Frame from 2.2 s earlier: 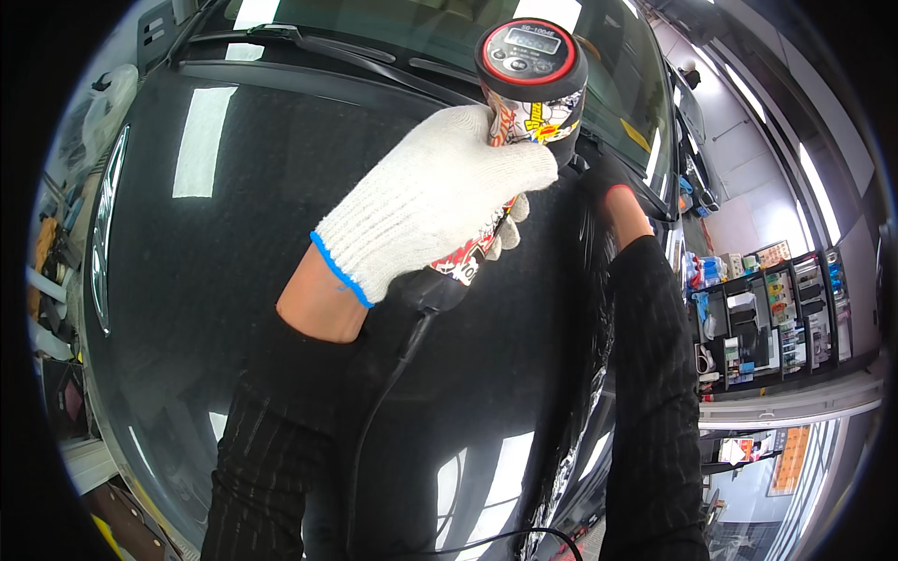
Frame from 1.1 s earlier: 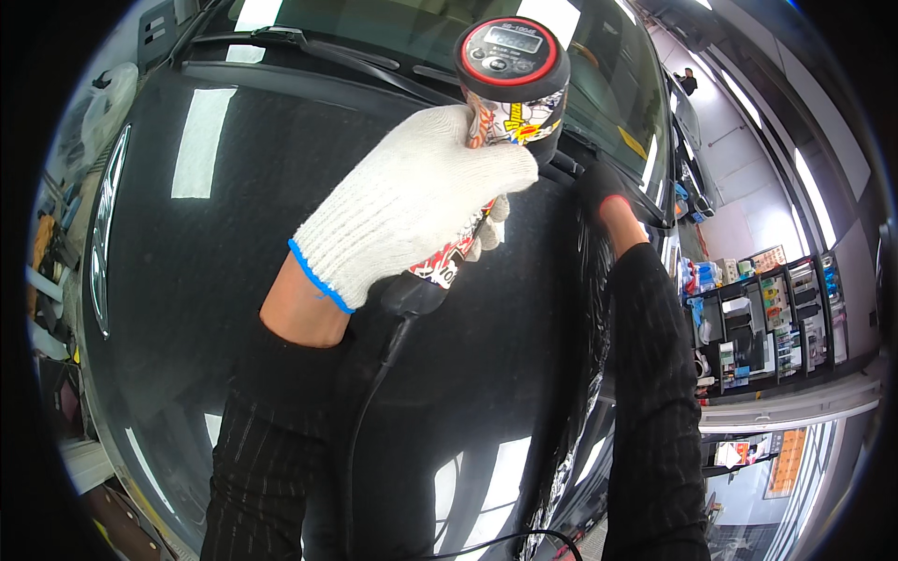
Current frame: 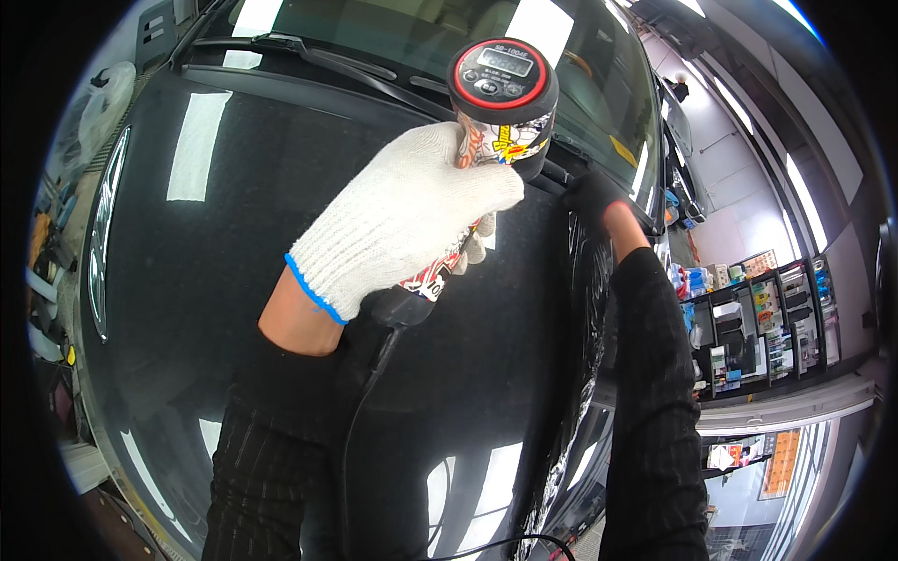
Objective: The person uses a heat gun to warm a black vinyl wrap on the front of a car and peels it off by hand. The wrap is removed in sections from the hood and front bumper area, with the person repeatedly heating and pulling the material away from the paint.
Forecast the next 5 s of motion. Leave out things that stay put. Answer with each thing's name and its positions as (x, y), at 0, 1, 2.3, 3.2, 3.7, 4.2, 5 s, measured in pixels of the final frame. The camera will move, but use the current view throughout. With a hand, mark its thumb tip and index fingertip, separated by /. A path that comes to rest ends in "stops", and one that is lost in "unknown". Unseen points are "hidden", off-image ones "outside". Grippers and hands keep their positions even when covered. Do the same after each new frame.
right hand: (566, 202)/(567, 196) (567, 192)/(568, 188) (571, 187)/(574, 188) (574, 210)/(577, 204) (579, 195)/(574, 194) (568, 202)/(577, 172) (572, 223)/(572, 218)

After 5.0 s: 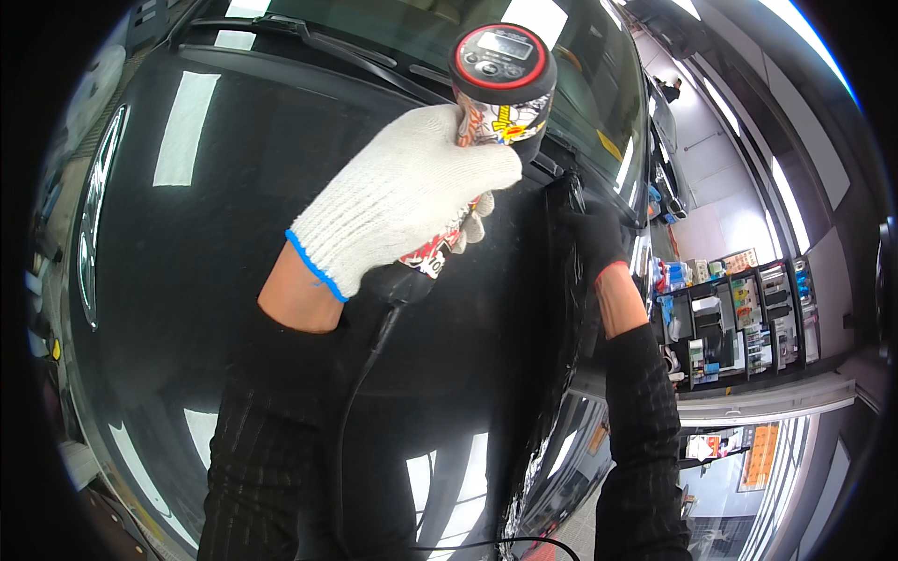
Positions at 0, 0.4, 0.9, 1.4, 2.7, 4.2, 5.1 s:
sticker-covered heat gun: (491, 137) (495, 145) (484, 133) (481, 128) (360, 116) (467, 133) (464, 131)
black vinyl wrap: (567, 344) (563, 348) (555, 356) (550, 375) (497, 391) (553, 341) (562, 345)
left hand: (519, 173)/(501, 170) (520, 175)/(502, 179) (508, 173)/(492, 172) (511, 154)/(497, 155) (363, 158)/(366, 166) (496, 160)/(490, 157) (495, 155)/(486, 161)
right hand: (558, 213)/(558, 208) (559, 201)/(558, 211) (557, 213)/(566, 223) (516, 232)/(549, 202) (457, 513)/(509, 487) (548, 204)/(550, 201) (552, 190)/(562, 180)

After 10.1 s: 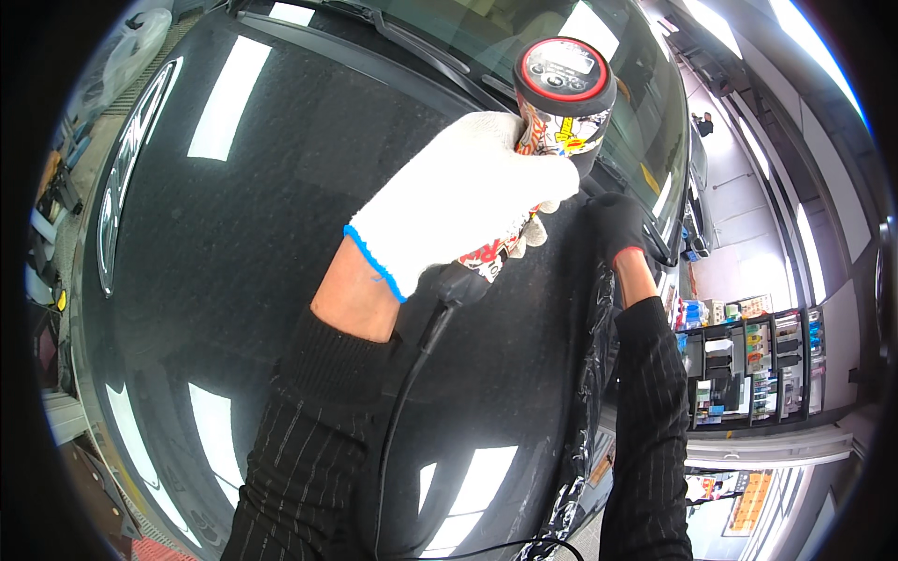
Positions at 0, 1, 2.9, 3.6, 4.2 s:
sticker-covered heat gun: (550, 147) (545, 142) (548, 149) (525, 187) (527, 186)
left hand: (577, 182)/(563, 179) (574, 176)/(561, 174) (571, 189)/(550, 184) (560, 236)/(534, 225) (564, 236)/(534, 219)
right hand: (589, 203)/(591, 203) (584, 205)/(586, 202) (590, 230)/(592, 245) (593, 222)/(587, 235) (590, 218)/(585, 239)

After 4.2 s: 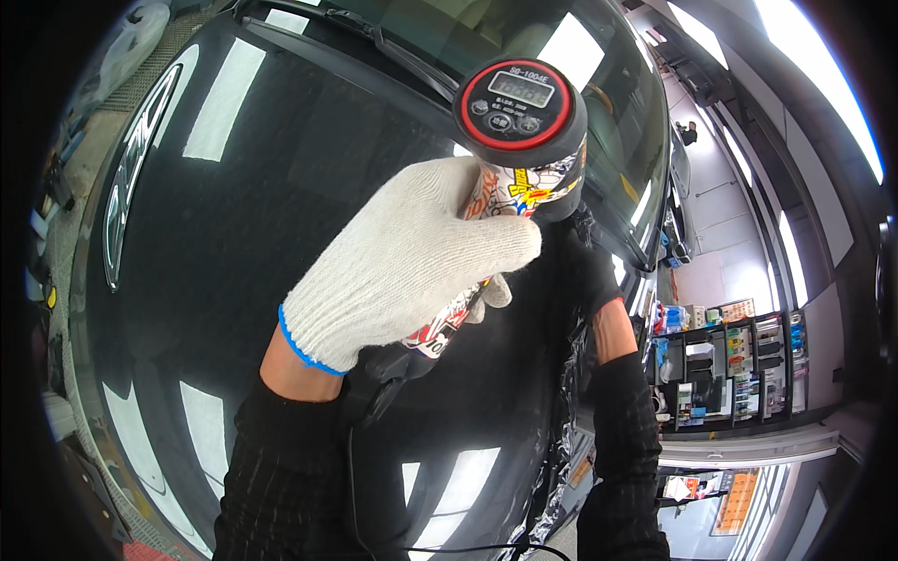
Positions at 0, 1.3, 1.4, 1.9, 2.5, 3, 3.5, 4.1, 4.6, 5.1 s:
sticker-covered heat gun: (509, 201) (452, 255) (469, 270) (487, 293) (488, 287) (471, 275) (456, 272) (408, 316) (375, 404) (383, 421)
left hand: (540, 243)/(514, 228) (481, 298)/(470, 271) (497, 314)/(483, 290) (492, 336)/(495, 303) (490, 334)/(493, 301) (483, 324)/(483, 282) (490, 313)/(476, 292) (432, 372)/(430, 327) (359, 489)/(384, 414) (380, 500)/(400, 436)
right hand: (568, 226)/(563, 246) (563, 296)/(558, 300) (564, 294)/(557, 295) (563, 291)/(555, 307) (559, 292)/(554, 310) (567, 299)/(566, 290) (567, 260)/(570, 257) (558, 357)/(573, 350) (554, 340)/(549, 352) (559, 338)/(546, 355)

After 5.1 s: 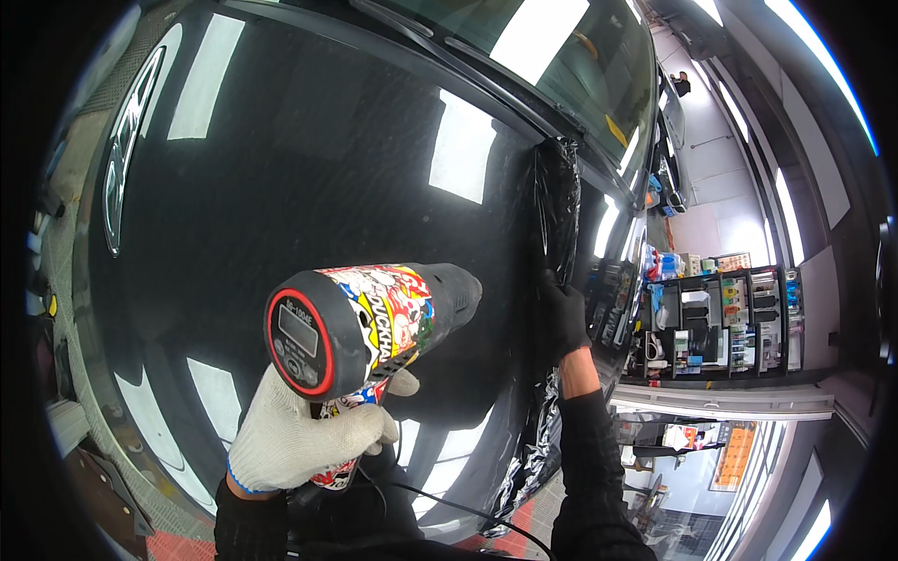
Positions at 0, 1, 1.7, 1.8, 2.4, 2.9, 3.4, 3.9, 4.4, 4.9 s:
sticker-covered heat gun: (368, 337) (345, 352) (330, 415) (342, 436) (368, 457) (375, 453) (377, 451) (373, 471) (365, 512) (401, 514)
black vinyl wrap: (556, 302) (553, 302) (543, 320) (544, 324) (549, 327) (551, 324) (550, 327) (538, 347) (532, 341) (510, 335)
left hand: (366, 415)/(386, 353) (344, 431)/(367, 353) (350, 486)/(357, 435) (360, 501)/(367, 451) (386, 520)/(382, 474) (378, 517)/(386, 462) (374, 514)/(388, 461) (386, 532)/(396, 484) outside/(388, 521) (411, 560)/(417, 521)
right hand: (546, 269)/(534, 287) (549, 274)/(537, 295) (535, 334)/(542, 336) (534, 329)/(534, 332) (536, 334)/(526, 343) (538, 341)/(527, 340) (537, 344)/(527, 358) (525, 379)/(540, 379) (526, 355)/(530, 365) (502, 346)/(498, 351)

